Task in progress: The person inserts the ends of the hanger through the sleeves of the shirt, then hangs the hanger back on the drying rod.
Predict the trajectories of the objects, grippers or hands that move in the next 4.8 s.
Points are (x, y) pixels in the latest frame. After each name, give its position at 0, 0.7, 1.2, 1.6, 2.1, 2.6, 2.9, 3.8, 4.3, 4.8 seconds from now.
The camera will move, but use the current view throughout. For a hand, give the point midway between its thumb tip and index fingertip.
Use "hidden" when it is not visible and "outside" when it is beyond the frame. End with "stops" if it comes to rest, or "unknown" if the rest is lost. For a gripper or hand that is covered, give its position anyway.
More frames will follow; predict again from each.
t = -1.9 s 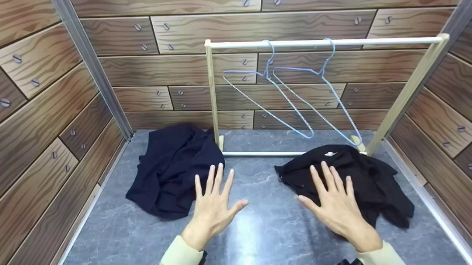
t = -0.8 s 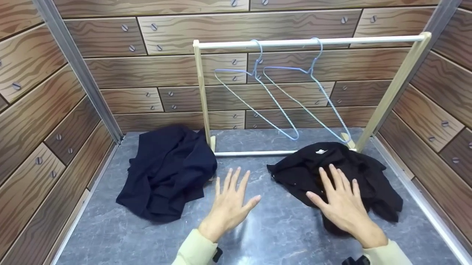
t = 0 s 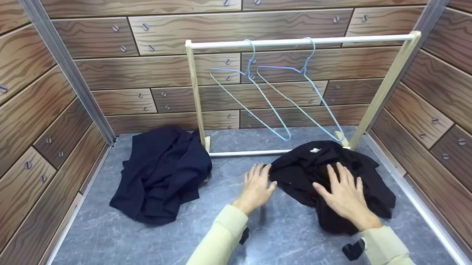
black button-up shirt: (333, 177) (331, 176) (329, 178) (324, 180) (315, 181) (303, 182) (293, 183) (275, 186) (270, 187) (263, 189)
left hand: (279, 175) (291, 186) (290, 196) (288, 197) (279, 199) (272, 199) (263, 200) (230, 180) (219, 184) (208, 176)
right hand: (326, 176) (325, 185) (320, 193) (317, 195) (308, 196) (295, 198) (287, 199) (264, 201) (257, 202) (259, 188)

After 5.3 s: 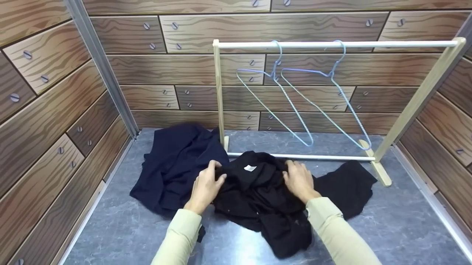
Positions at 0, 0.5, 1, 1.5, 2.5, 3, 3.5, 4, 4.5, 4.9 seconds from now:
light blue wire hanger: (273, 77) (273, 77) (273, 77) (273, 77) (273, 77) (273, 76) (275, 78) (282, 71) (293, 101) (296, 127)
left hand: (230, 173) (221, 175) (221, 166) (227, 166) (234, 173) (235, 174) (235, 176) (233, 175) (232, 172) (230, 169)
right hand: (290, 169) (315, 158) (332, 154) (336, 162) (309, 121) (295, 109) (306, 106) (314, 105) (327, 132) (334, 153)

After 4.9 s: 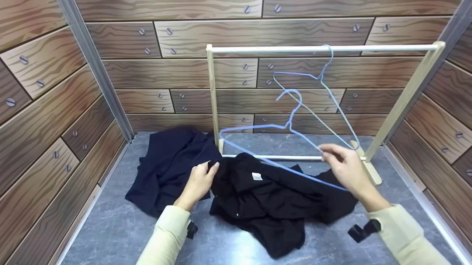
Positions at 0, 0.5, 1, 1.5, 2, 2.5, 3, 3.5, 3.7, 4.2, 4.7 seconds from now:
black button-up shirt: (274, 198) (271, 197) (268, 194) (267, 194) (273, 193) (273, 190) (273, 191) (271, 191) (271, 191) (267, 191) (267, 191)
light blue wire hanger: (288, 128) (296, 142) (289, 150) (290, 150) (273, 154) (267, 154) (264, 154) (260, 157) (258, 157) (247, 149) (248, 148)
left hand: (224, 170) (217, 163) (220, 153) (226, 146) (254, 155) (275, 172) (256, 154) (258, 161) (256, 161) (246, 155) (248, 154)
right hand: (324, 153) (333, 167) (328, 171) (329, 174) (312, 178) (299, 181) (302, 179) (298, 180) (303, 176) (319, 175) (297, 184)

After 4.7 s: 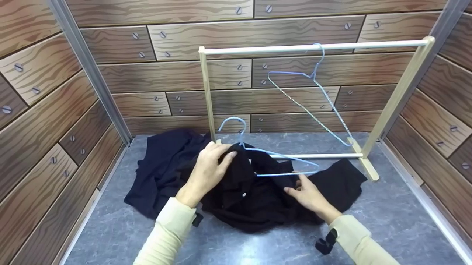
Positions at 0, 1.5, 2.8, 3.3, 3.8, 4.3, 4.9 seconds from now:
black button-up shirt: (263, 190) (266, 190) (265, 168) (267, 153) (269, 143) stops
light blue wire hanger: (243, 148) (258, 152) (270, 108) (270, 89) (274, 74) (272, 70) (273, 70)
left hand: (243, 154) (254, 156) (239, 122) (242, 104) (245, 77) (239, 71) (241, 76)
right hand: (294, 182) (275, 153) (291, 119) (292, 100) (296, 84) (294, 79) (294, 80)

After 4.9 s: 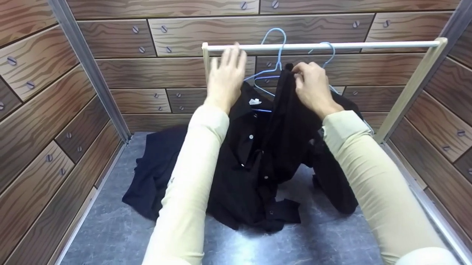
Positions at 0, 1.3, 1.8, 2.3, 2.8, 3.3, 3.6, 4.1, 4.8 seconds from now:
black button-up shirt: (274, 146) (276, 150) (279, 151) stops
light blue wire hanger: (279, 69) (272, 80) stops
navy blue shirt: (155, 166) (155, 166) (155, 166) (155, 166) (155, 166) (155, 166) (155, 166) (155, 166) (168, 171)
left hand: (245, 75) (250, 95) (274, 93) (275, 103) (250, 102) (218, 119) (204, 132) (196, 150) (196, 185)
right hand: (300, 80) (296, 96) (297, 98) (302, 102) (300, 102) (270, 122) (250, 142) (231, 162) (208, 184)

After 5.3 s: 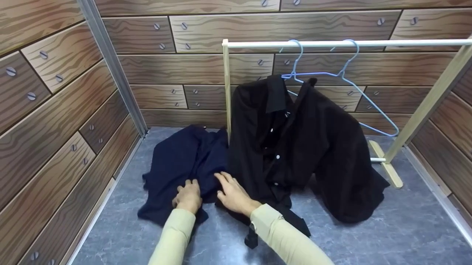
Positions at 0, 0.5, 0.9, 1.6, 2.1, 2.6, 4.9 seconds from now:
navy blue shirt: (186, 169) (191, 175) (197, 176) (204, 187) (213, 193) (233, 203) (266, 193)
left hand: (208, 191) (211, 195) (218, 190) (240, 196) (249, 194) (239, 182) unknown
right hand: (224, 184) (222, 191) (224, 182) (230, 183) (244, 182) (247, 179) (305, 162)

